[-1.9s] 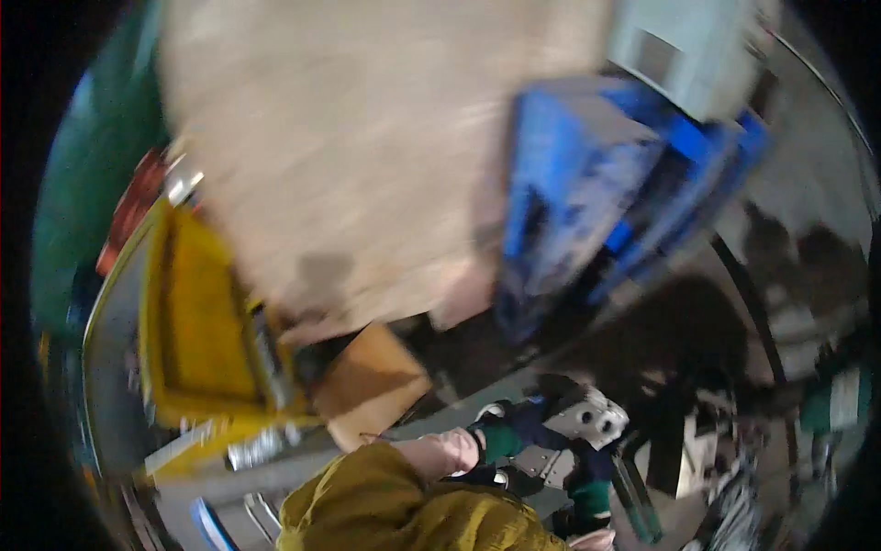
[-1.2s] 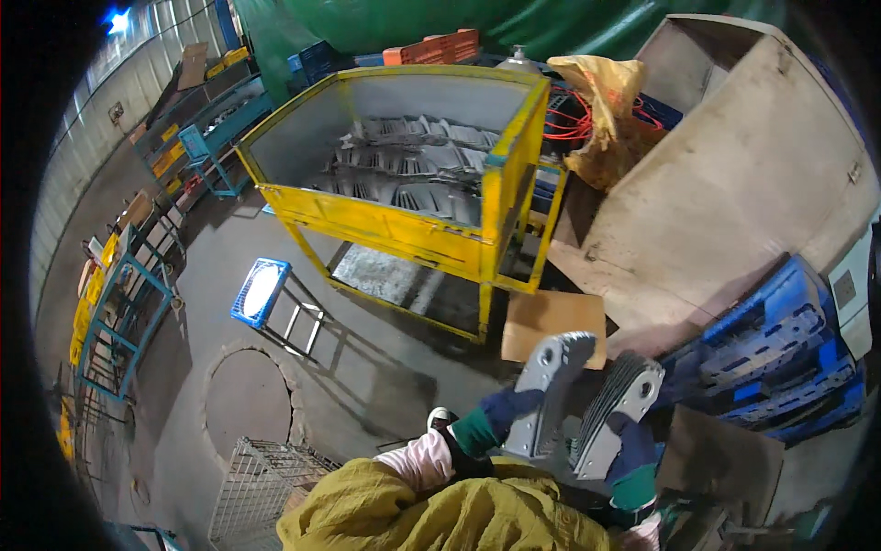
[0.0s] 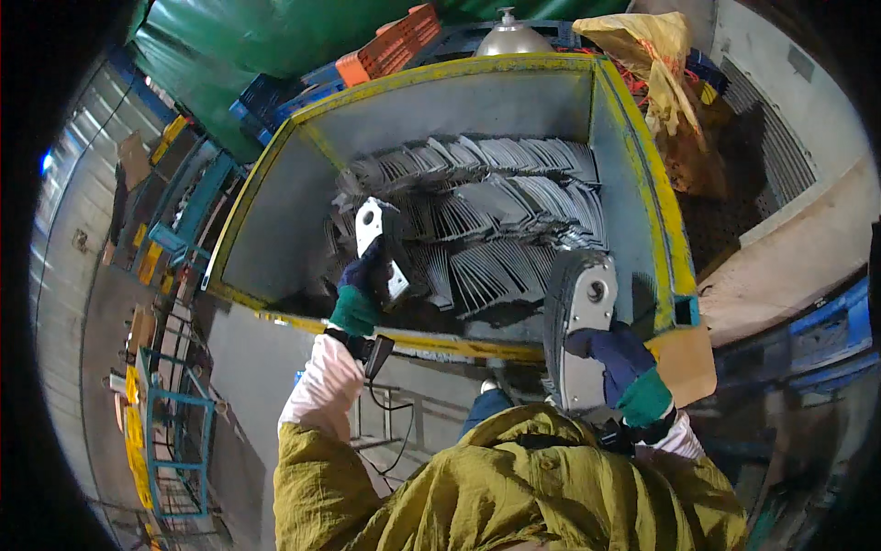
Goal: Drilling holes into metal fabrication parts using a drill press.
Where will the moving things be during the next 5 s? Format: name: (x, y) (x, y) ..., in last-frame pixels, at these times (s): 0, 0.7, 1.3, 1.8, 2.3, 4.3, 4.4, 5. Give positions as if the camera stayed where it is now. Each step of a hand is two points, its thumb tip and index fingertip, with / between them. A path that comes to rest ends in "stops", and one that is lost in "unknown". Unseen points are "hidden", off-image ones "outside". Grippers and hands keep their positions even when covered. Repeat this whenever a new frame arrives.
stack of curved metal plates: (381, 251) (434, 202) (451, 193) (430, 188) stops
stack of curved metal plates: (581, 328) (597, 313) (578, 304) (511, 255) (377, 221) (414, 200) (419, 200) (402, 203)
left hand: (375, 249)/(383, 247) (453, 215)/(411, 213) (476, 194)/(439, 190) (504, 273)/(511, 251) (387, 247)/(388, 225) (423, 194)/(408, 184) (410, 197)/(395, 188) (425, 187)/(408, 184)
right hand: (585, 347)/(571, 335) (588, 331)/(585, 315) (590, 340)/(572, 300) (515, 282)/(499, 247) (437, 227)/(448, 178) (555, 348)/(563, 330) (560, 349)/(565, 332) (569, 345)/(577, 329)

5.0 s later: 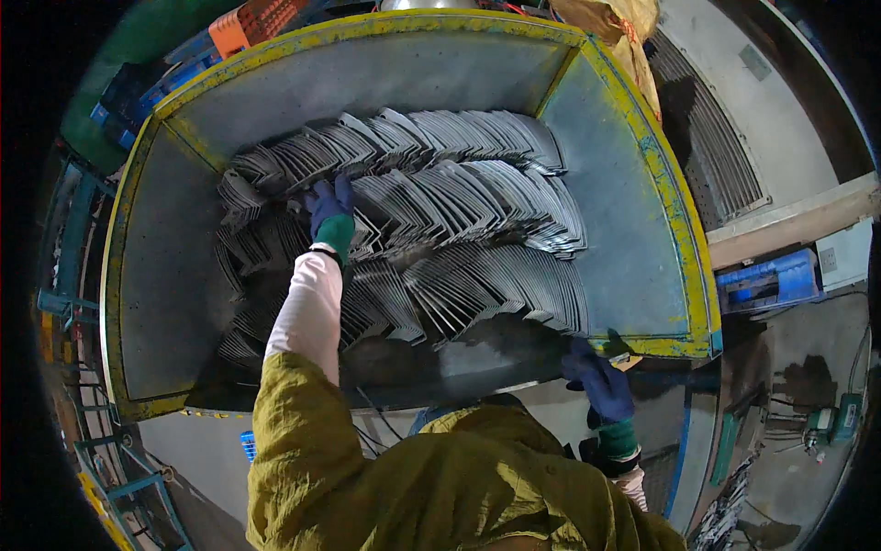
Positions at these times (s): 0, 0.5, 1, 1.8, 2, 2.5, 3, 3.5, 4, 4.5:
curved metal plate with hole: hidden hidden hidden hidden hidden (701, 545) (701, 545) (703, 543) (736, 485) (728, 426)
left hand: (346, 182)/(320, 178) (330, 172)/(328, 160) (467, 308)/(472, 285) (630, 476)/(635, 468) (651, 471)/(654, 464) (679, 448)/(680, 440) (688, 440)/(693, 439) (701, 457)/(705, 451) (724, 465)/(734, 458) (713, 427)/(709, 421)
right hand: (583, 372)/(581, 350) (574, 418)/(570, 395) (552, 489)/(563, 485) (587, 534)/(578, 537) (618, 531)/(610, 534) (662, 516)/(664, 519) (686, 533)/(689, 546) (692, 542)/(690, 543) (729, 502)/(727, 496) (794, 480)/(793, 465)

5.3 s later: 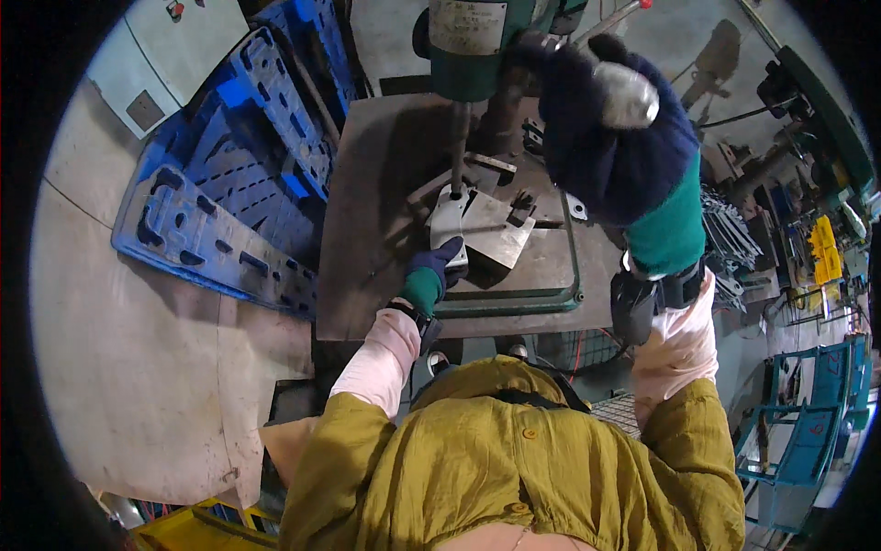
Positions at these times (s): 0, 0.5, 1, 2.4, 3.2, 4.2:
curved metal plate with hole: (446, 226) (446, 228) (451, 226) (444, 227) (446, 225) (424, 263)
drill press feed lever with white wrapped grip: (619, 94) (541, 180) (549, 166) (551, 144) (586, 99) (628, 75)
left hand: (454, 239)/(457, 246) (457, 242)/(452, 244) (461, 242)/(456, 254) (446, 245)/(446, 247) (455, 237)/(447, 244) (415, 287)/(410, 279)
right hand: (605, 72)/(543, 56) (515, 177)/(506, 170) (520, 173)/(518, 167) (535, 151)/(541, 138) (563, 95)/(574, 84) (636, 75)/(559, 82)

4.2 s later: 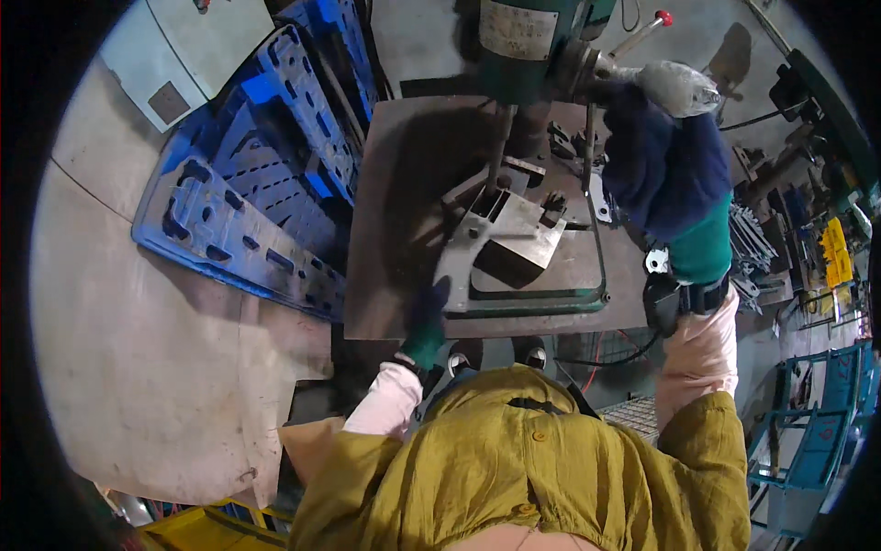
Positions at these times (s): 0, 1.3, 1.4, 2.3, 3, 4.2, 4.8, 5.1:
curved metal plate with hole: (456, 262) (432, 265) stops
curved metal plate with hole: hidden (685, 217) (690, 220) (546, 261) (483, 223) stops
drill press feed lever with white wrapped grip: (674, 88) (666, 84) (666, 84) (666, 84) (659, 82) (575, 156) (578, 150) (582, 138)
left hand: (448, 285)/(441, 277) (408, 317)/(388, 315) (419, 326)/(397, 320) (501, 306)/(500, 290) (475, 240)/(473, 245) (477, 248)/(462, 251) (477, 241)/(471, 239) (480, 244)/(472, 245)
right hand: (675, 86)/(606, 89) (668, 242)/(682, 241) (672, 242)/(681, 245) (637, 168)/(596, 161) (653, 47)/(590, 33) (561, 160)/(565, 151) (565, 151)/(574, 137) (580, 130)/(587, 115)

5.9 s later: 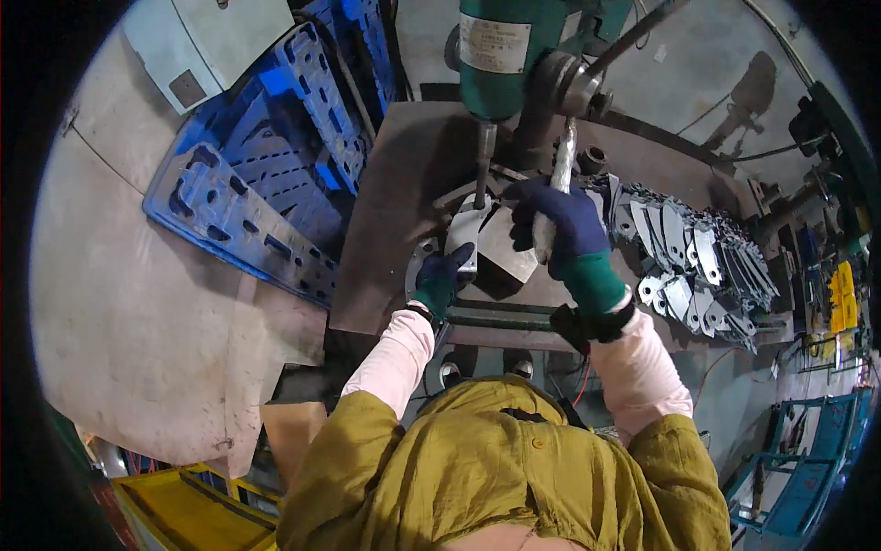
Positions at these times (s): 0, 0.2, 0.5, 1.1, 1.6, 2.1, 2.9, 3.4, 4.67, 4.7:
curved metal plate with hole: (464, 234) (465, 233) (410, 269) (421, 264) stops
curved metal plate with hole: (673, 233) (673, 233) (673, 233) (673, 233) (673, 233) (664, 221) (592, 270) (451, 260) (464, 232) (463, 232)
drill press feed lever with white wrapped grip: (556, 200) (586, 167) (593, 134) (600, 118) (606, 93) (606, 93) (606, 93) (606, 93) (563, 172) (563, 172)
left hand: (471, 245)/(466, 248) (462, 243)/(455, 244) (397, 289)/(393, 280) (417, 282)/(393, 275) (406, 286)/(385, 276) (378, 313)/(356, 309) (515, 306)/(514, 275) (457, 295)/(448, 288) (474, 250)/(456, 254) (471, 248)/(457, 252)
right hand: (543, 189)/(525, 187) (585, 119)/(531, 116) (613, 72)/(554, 76) (619, 91)/(555, 93) (669, 272)/(686, 269) (646, 249)/(666, 231) (630, 248)/(615, 247) (636, 108)/(553, 112) (536, 189)/(533, 184) (536, 187)/(534, 184)

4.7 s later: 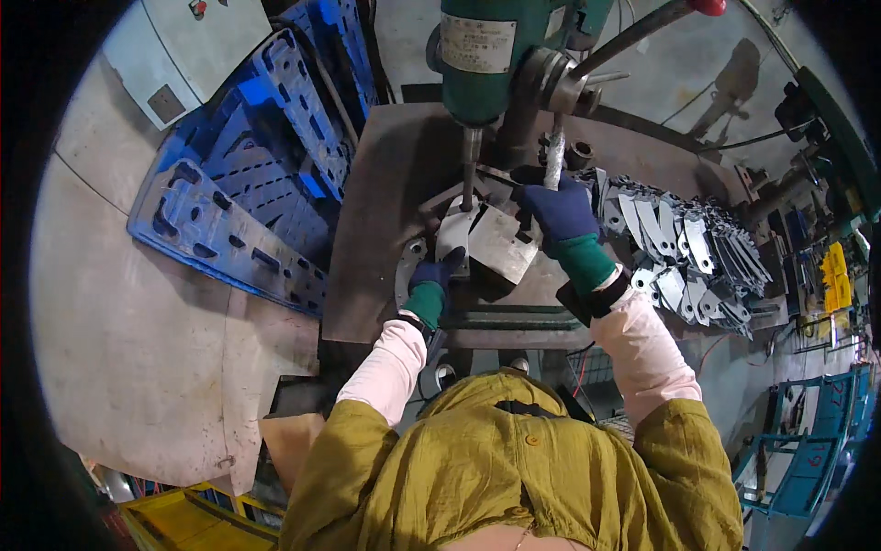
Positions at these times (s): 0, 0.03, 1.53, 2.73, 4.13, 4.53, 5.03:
curved metal plate with hole: (453, 234) (451, 234) (450, 238) (406, 274) (395, 276) stops
curved metal plate with hole: (650, 227) (650, 227) hidden hidden (641, 224) (631, 251) (470, 268)
drill press feed lever with white wrapped grip: (552, 171) (552, 171) (586, 120) (616, 91) (572, 92) stops
left hand: (463, 252)/(446, 256) (461, 251)/(447, 255) (455, 246)/(450, 250) (414, 303)/(398, 285) (393, 301)/(381, 289) (483, 297)/(479, 271) (460, 321)/(468, 293)
right hand: (525, 189)/(522, 184) (525, 187)/(522, 183) (572, 118)/(581, 103) (624, 74)/(564, 77) (636, 247)/(639, 243) (644, 243)/(644, 241) (582, 189)/(543, 177)

